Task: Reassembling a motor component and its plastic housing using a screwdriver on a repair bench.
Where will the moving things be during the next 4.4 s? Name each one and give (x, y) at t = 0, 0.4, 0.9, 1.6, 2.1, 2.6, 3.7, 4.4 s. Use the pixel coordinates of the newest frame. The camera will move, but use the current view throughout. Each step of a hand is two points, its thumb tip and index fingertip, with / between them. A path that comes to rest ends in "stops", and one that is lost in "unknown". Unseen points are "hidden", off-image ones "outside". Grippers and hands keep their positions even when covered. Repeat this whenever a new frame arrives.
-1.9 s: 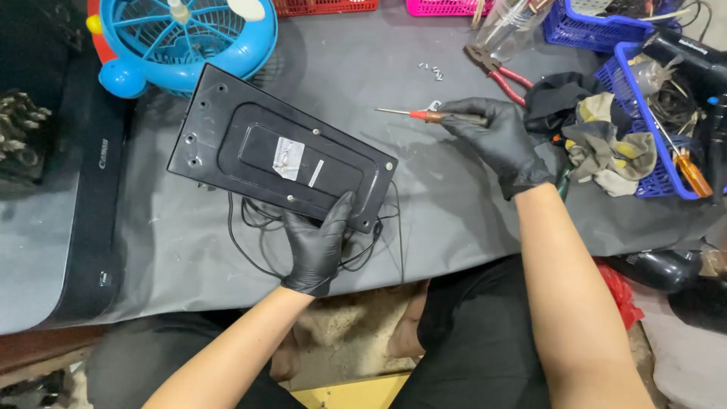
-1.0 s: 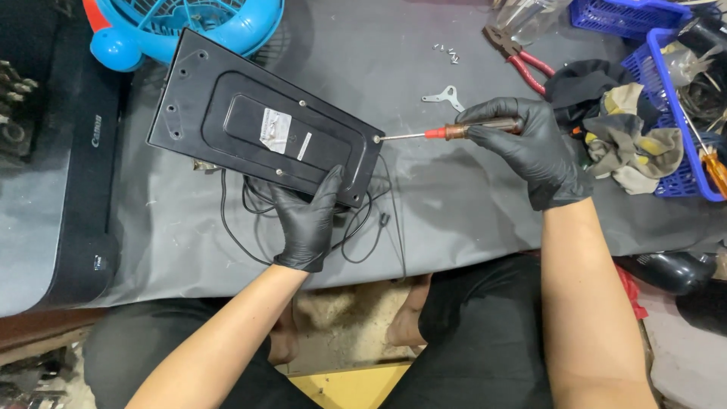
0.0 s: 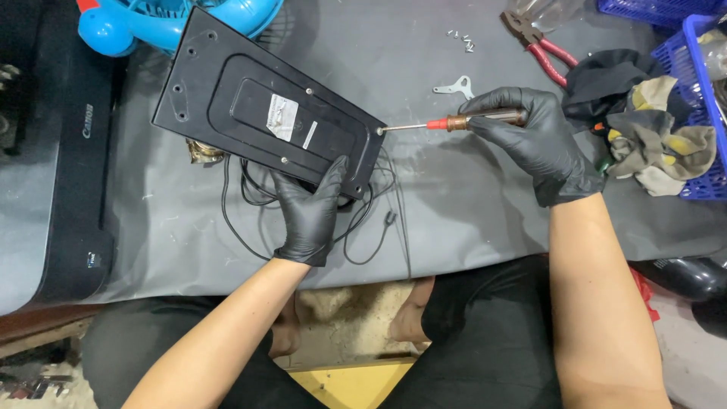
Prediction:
screwdriver with brown handle and red collar: (458, 122) (457, 123) (456, 123) (452, 127) (437, 129) (436, 133) (446, 118) (444, 123)
left hand: (344, 166)/(296, 141) (349, 174)/(299, 145) (353, 177)/(300, 146) (355, 173)/(306, 146) (346, 180)/(301, 151) (348, 174)/(291, 144) (355, 175)/(300, 146) (310, 167)/(293, 152)
right hand: (465, 126)/(464, 113) (461, 129)/(461, 115) (461, 129)/(462, 116) (457, 130)/(458, 114) (448, 122)/(456, 113) (458, 133)/(457, 120) (482, 113)/(470, 87) (481, 135)/(469, 107)

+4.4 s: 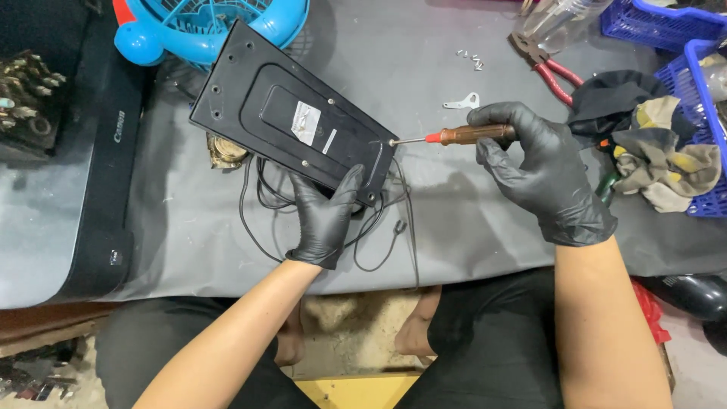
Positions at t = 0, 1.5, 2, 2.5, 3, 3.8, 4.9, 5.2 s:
left hand: (324, 175)/(307, 161) (294, 175)/(344, 166) (291, 175)/(356, 168) stops
right hand: (490, 147)/(479, 120) (472, 146)/(479, 119) (463, 112)/(480, 131) (482, 113)/(480, 110) (487, 113)/(474, 101) (477, 113)/(476, 115) (475, 123)/(480, 113) (476, 124)/(472, 115)

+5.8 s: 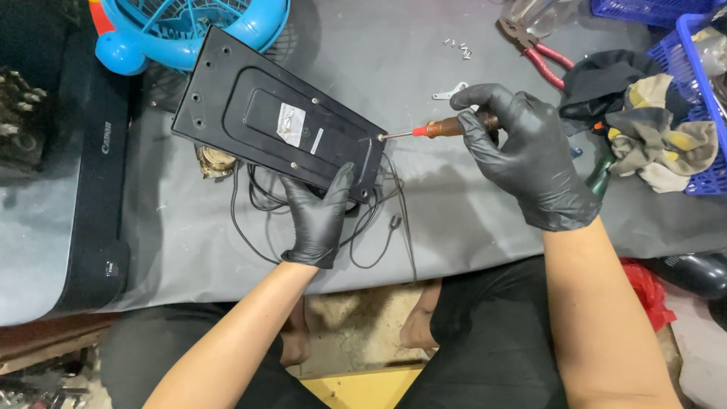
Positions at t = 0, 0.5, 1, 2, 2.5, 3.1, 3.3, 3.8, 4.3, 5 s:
black plastic housing with base plate: (281, 116) (280, 116) (279, 115) (275, 117) (274, 120) (269, 119) (271, 117) (277, 116) (282, 110) (352, 88)
screwdriver with brown handle and red collar: (441, 127) (440, 124) (443, 127) (432, 116) (431, 114) (431, 115) (431, 112) (424, 116) (426, 127) (429, 168)
left hand: (320, 179)/(287, 167) (308, 175)/(292, 169) (302, 176)/(300, 169) (285, 181)/(339, 171) (284, 181)/(342, 174) (340, 184)/(282, 167) (350, 188)/(288, 161) (342, 182)/(287, 167) (355, 164)/(295, 131) (383, 186)/(340, 141)
right hand: (480, 118)/(462, 104) (467, 118)/(464, 101) (461, 140)/(465, 115) (456, 102)/(477, 118) (464, 111)/(478, 126) (453, 109)/(465, 111) (462, 109)/(461, 90) (442, 129)/(449, 110) (461, 110)/(464, 129) (450, 165)/(450, 155)

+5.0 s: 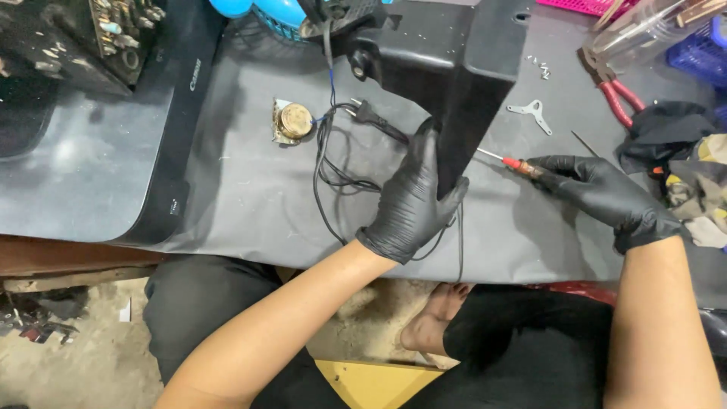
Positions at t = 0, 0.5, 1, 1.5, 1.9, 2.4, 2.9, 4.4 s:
black plastic housing with base plate: (468, 77) (468, 75) (452, 73) (432, 85) (444, 97) (424, 98) (438, 87) (438, 87)
screwdriver with brown handle and red collar: (529, 170) (521, 172) (521, 170) (530, 148) (541, 146) (548, 134) stops
small round brass motor with bracket: (293, 120) (293, 120) (293, 120) (293, 120) (293, 120) (293, 120) (293, 120) (383, 156)
small silver screw: hidden hidden hidden (480, 150) (480, 150) (500, 162) hidden hidden
left hand: (466, 180)/(434, 127) (460, 180)/(432, 121) (455, 179)/(428, 119) (458, 172)/(417, 111) (467, 176)/(442, 120) (471, 169)/(446, 132) (450, 180)/(441, 161) (361, 137)/(388, 137)
right hand: (535, 173)/(527, 165) (530, 171)/(530, 171) (534, 168)/(530, 172) (536, 147)/(539, 164) (539, 154)/(543, 147) (504, 172)/(504, 154) (504, 161)/(498, 150) (441, 206)/(458, 192)

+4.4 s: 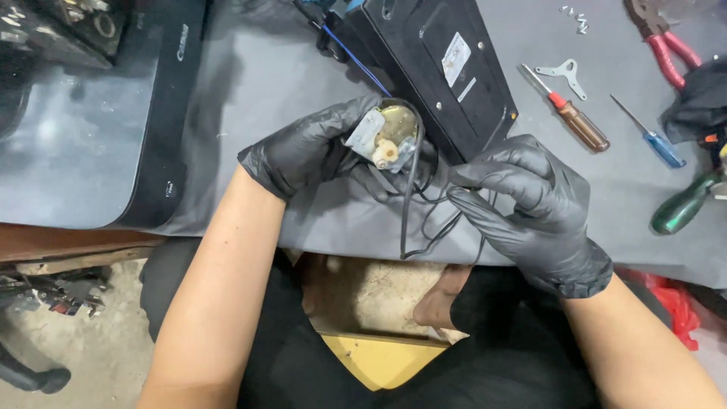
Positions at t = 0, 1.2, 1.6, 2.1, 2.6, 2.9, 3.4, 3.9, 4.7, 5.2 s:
small round brass motor with bracket: (387, 132) (439, 106) (448, 113) (429, 129) (391, 124) (376, 123) (375, 137) (381, 148) (391, 156) (394, 137)
left hand: (361, 110)/(393, 109) (409, 81)/(462, 102) (422, 82)/(425, 128) (438, 89)/(427, 114) (386, 85)/(397, 142) (373, 88)/(391, 121) (395, 100)/(412, 97) (409, 113)/(412, 128) (400, 147)/(392, 137) (373, 76)/(340, 99)
right hand: (450, 190)/(470, 175) (491, 190)/(509, 177) (522, 166)/(546, 166) (632, 72)/(642, 66) (597, 72)/(600, 62) (524, 88)/(532, 82) (521, 90)/(524, 88) (518, 96)/(520, 89) (518, 93)/(518, 87) (543, 72)/(542, 63)

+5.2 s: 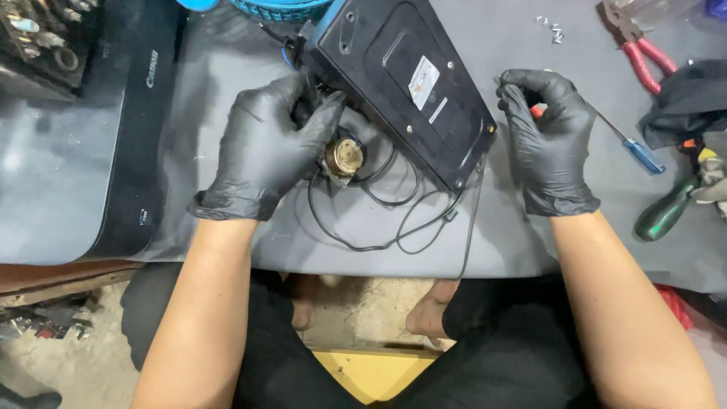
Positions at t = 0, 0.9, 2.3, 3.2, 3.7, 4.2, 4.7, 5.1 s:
black plastic housing with base plate: (402, 82) (419, 71) (425, 86) (435, 92) (447, 103) (452, 108) (462, 103) (494, 104)
small silver screw: (498, 81) hidden (534, 68) (550, 69) (553, 67) (559, 63) hidden hidden
left hand: (336, 98)/(304, 122) (389, 118)/(386, 111) (392, 130)/(392, 120) (379, 98)/(365, 74) (389, 110)/(387, 64) (392, 112)/(393, 76) (400, 111)/(384, 81) (442, 145)/(410, 84)
right hand: (509, 86)/(507, 79) (497, 93)/(495, 88) (536, 70)/(544, 55) (546, 74)/(548, 61) (553, 69)/(554, 58) (561, 65)/(567, 53) (610, 72)/(603, 62) (589, 75)/(583, 65)

